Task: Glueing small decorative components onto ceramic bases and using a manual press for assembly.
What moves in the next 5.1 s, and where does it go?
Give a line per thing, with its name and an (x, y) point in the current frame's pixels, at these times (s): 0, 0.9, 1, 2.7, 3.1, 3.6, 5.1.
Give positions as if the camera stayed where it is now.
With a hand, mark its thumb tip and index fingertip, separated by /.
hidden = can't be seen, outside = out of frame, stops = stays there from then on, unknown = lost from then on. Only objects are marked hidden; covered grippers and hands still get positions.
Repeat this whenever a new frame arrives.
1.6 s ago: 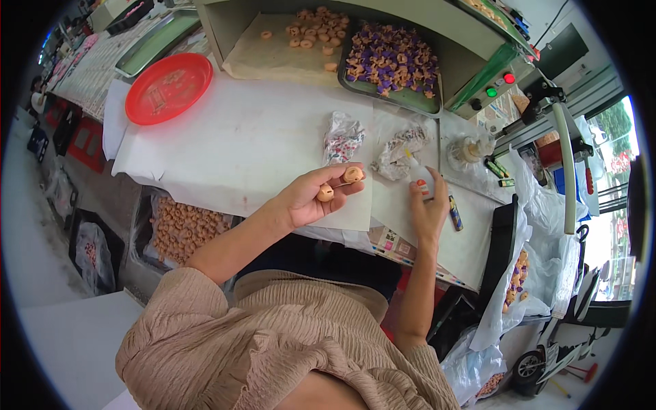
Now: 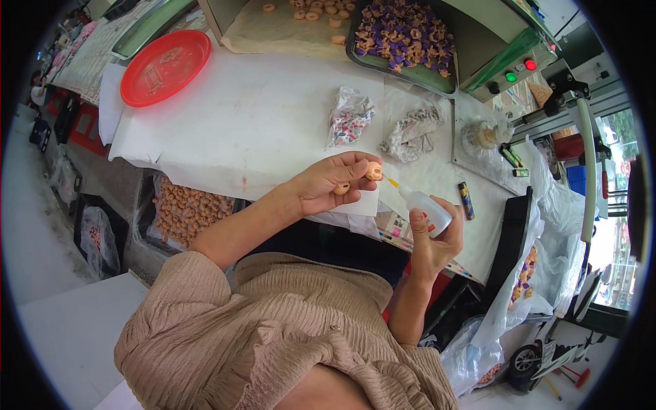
white glue bottle with yellow nozzle: (426, 210) (428, 211) (428, 211) hidden hidden (424, 159) (424, 159)
peach doll head: (374, 171) (376, 170) (376, 169) (357, 136) (359, 143) (352, 148) (410, 182)
peach doll head: (341, 189) (344, 187) (344, 187) (324, 156) (326, 163) (320, 170) (377, 194)
purple doll body: hidden hidden hidden hidden (400, 44) (416, 56) (428, 189)
left hand: (365, 161)/(377, 162) (368, 162)/(381, 161) (367, 161)/(380, 161) (345, 130)/(365, 125) (348, 139)/(368, 132) (338, 136)/(363, 140) (408, 177)/(414, 179)
right hand: (413, 208)/(432, 202) (417, 207)/(434, 201) (417, 206)/(434, 201) (402, 46)/(405, 42) (395, 51)/(398, 46) (416, 62)/(420, 54) (424, 197)/(429, 177)

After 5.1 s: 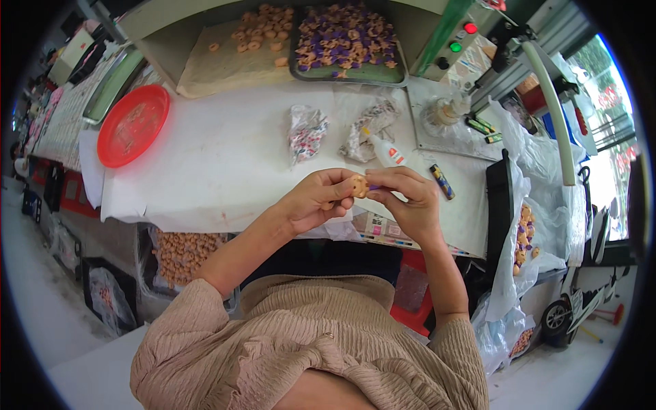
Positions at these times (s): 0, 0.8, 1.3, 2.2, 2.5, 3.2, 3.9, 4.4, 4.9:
white glue bottle with yellow nozzle: (387, 153) (387, 153) (387, 153) (387, 153) (387, 153) (387, 153) (384, 152) (408, 185) (401, 195)
peach doll head: (358, 186) (334, 164) (360, 138) (468, 109) (471, 111) hidden hidden hidden hidden
peach doll head: (328, 205) (309, 188) (329, 161) hidden hidden hidden (392, 129) (338, 170) (343, 172)
purple doll body: (374, 188) (339, 149) (359, 122) (471, 105) (476, 107) hidden hidden hidden hidden
assembled purple and peach doll: hidden (463, 102) (505, 118) hidden hidden hidden hidden hidden hidden
white press lever: (556, 108) (532, 21) (522, 10) (522, 10) (522, 10) (586, 81) (554, 107) stops
left hand: (352, 182)/(363, 181) (325, 159)/(338, 154) (352, 133)/(359, 129) (473, 110)/(464, 105) (474, 115)/(469, 102) (462, 116)/(461, 100) (389, 123)/(397, 119) (331, 167)/(345, 158) (334, 169)/(347, 162)
right hand: (374, 196)/(372, 176) (540, 60)/(542, 62) (498, 123)/(502, 118) (518, 185)/(520, 178) (527, 165)/(529, 158) unknown

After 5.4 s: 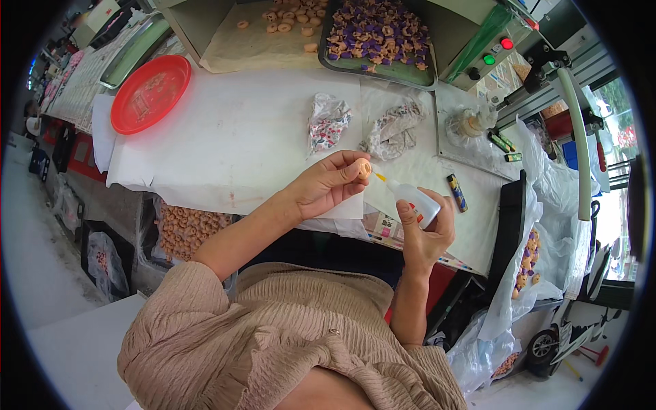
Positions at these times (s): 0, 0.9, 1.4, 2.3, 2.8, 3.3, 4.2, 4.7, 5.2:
white glue bottle with yellow nozzle: (415, 204) (416, 204) (416, 207) (434, 181) (412, 139) (413, 141) stops
peach doll head: (363, 168) (368, 170) (367, 168) (362, 165) (319, 140) (341, 128) (363, 168) (360, 178) (360, 172)
purple doll body: hidden hidden hidden hidden hidden (374, 48) (378, 166) (372, 178) (373, 170)
left hand: (354, 166)/(367, 157) (359, 168)/(372, 156) (358, 168)/(372, 155) (352, 159)/(369, 155) (306, 131)/(326, 133) (326, 119)/(348, 120) (354, 165)/(369, 157) (359, 183)/(366, 170) (360, 176)/(365, 166)
right hand: (398, 201)/(419, 193) (398, 201)/(419, 192) (400, 204)/(421, 195) (419, 175)/(434, 169) (404, 125)/(412, 115) (378, 58)/(374, 54) (380, 170)/(384, 157) (375, 182)/(377, 169) (376, 169)/(376, 158)

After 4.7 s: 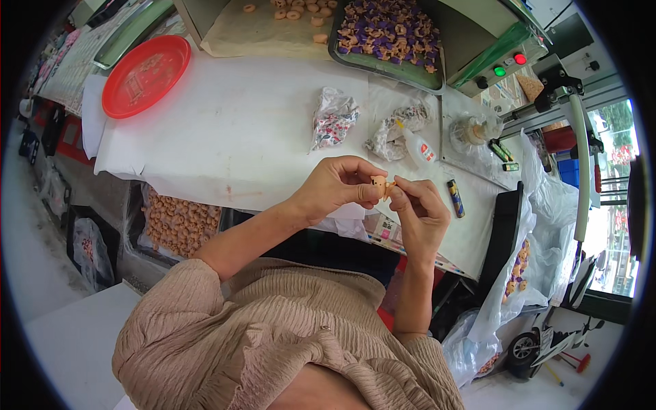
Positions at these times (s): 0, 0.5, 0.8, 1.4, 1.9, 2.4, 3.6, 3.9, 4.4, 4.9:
peach doll head: (378, 186) (379, 179) (365, 165) (349, 162) (384, 162) (465, 123) (499, 136) hidden hidden hidden
purple doll body: hidden hidden hidden (510, 126) (522, 143) hidden hidden hidden hidden hidden
purple doll body: (392, 187) (393, 179) (379, 161) (363, 158) (396, 156) (467, 111) (506, 135) hidden hidden hidden
white press lever: (583, 162) (583, 162) (583, 162) (563, 39) (585, 63) (585, 63) (591, 83) (598, 155) (586, 163) (586, 163)
left hand: (378, 192)/(384, 177) (380, 184)/(384, 173) (361, 164)/(367, 159) (345, 162)/(350, 157) (379, 159)/(384, 153) (469, 125)/(466, 119) (497, 142)/(502, 129) (484, 127)/(489, 115) (312, 10)/outside outside
right hand: (395, 191)/(397, 178) (397, 178)/(397, 166) (562, 143)/(571, 133) (598, 107)/(606, 104) (508, 145)/(507, 134) (553, 227)/(564, 221) unknown

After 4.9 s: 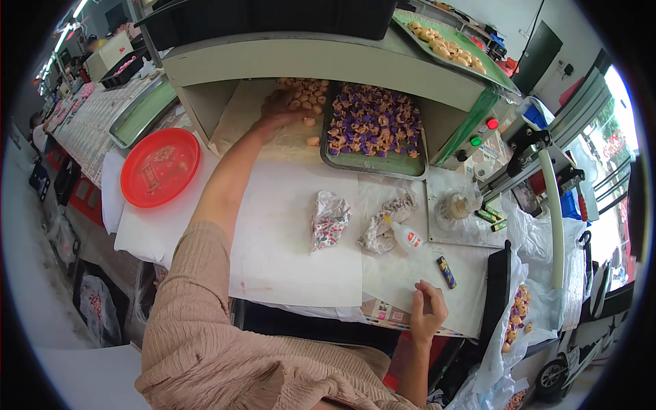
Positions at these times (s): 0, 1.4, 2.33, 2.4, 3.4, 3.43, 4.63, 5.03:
white glue bottle with yellow nozzle: (407, 238) (407, 238) (407, 241) (408, 242) (416, 293) (416, 295) (404, 304) (407, 302)
handful of peach doll heads: (287, 102) (298, 165) (356, 239) (353, 244) (343, 286) (343, 287) (349, 293) (350, 294)
left hand: (309, 114)/(299, 87) (297, 148)/(310, 144) (358, 241)/(362, 231) (357, 249)/(358, 238) (346, 270)/(356, 269) (346, 270)/(356, 269) (351, 270)/(367, 276) (354, 274)/(368, 276)
right hand: (421, 292)/(424, 283) (444, 296)/(446, 291) (416, 260)/(425, 246) (411, 264)/(419, 249) (400, 305)/(415, 293) (399, 307)/(414, 295) (386, 312)/(403, 301) (391, 309)/(408, 299)

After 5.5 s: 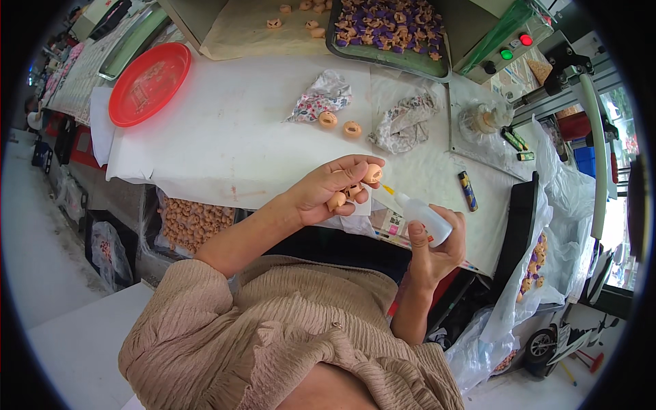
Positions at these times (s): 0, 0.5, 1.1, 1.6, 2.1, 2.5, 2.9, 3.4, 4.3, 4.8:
white glue bottle with yellow nozzle: (425, 220) (428, 218) (429, 218) (445, 185) (444, 165) stops
handful of peach doll heads: (354, 189) (354, 189) (355, 190) (346, 189) (322, 182) (277, 171) (230, 163) (238, 151) (236, 148) (235, 138)
floral cloth rag: (321, 97) (321, 97) (321, 97) (321, 97) (321, 97) (321, 97) (299, 104) (299, 111) (313, 105) (309, 110)
left hand: (362, 163)/(381, 165) (363, 163)/(381, 166) (365, 162)/(382, 170) (354, 154)/(376, 166) (329, 162)/(350, 154) (278, 149)/(301, 137) (224, 138)/(246, 128) (242, 130)/(255, 127) (239, 130)/(261, 122) (247, 129)/(254, 111)
right hand: (410, 219)/(431, 209) (414, 215)/(434, 208) (417, 215)/(436, 208) (439, 184)/(454, 180) (436, 164)/(451, 161) (347, 118)/(346, 101) (277, 106)/(273, 96) (267, 113)/(252, 106) (286, 108)/(270, 105) (268, 116)/(270, 107)

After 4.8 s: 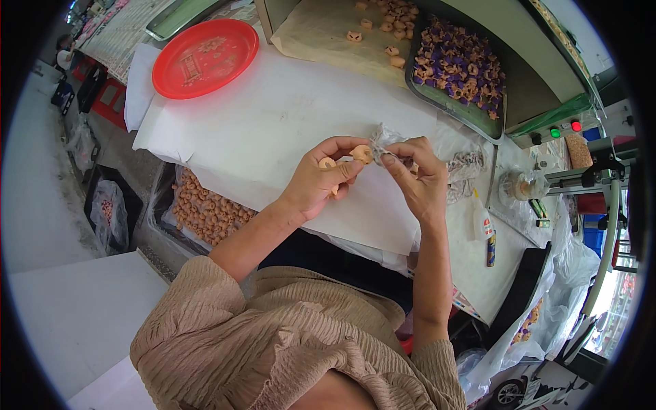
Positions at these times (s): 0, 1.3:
handful of peach doll heads: (341, 166) (356, 159)
right hand: (387, 159)/(389, 150) (409, 145)/(416, 135)

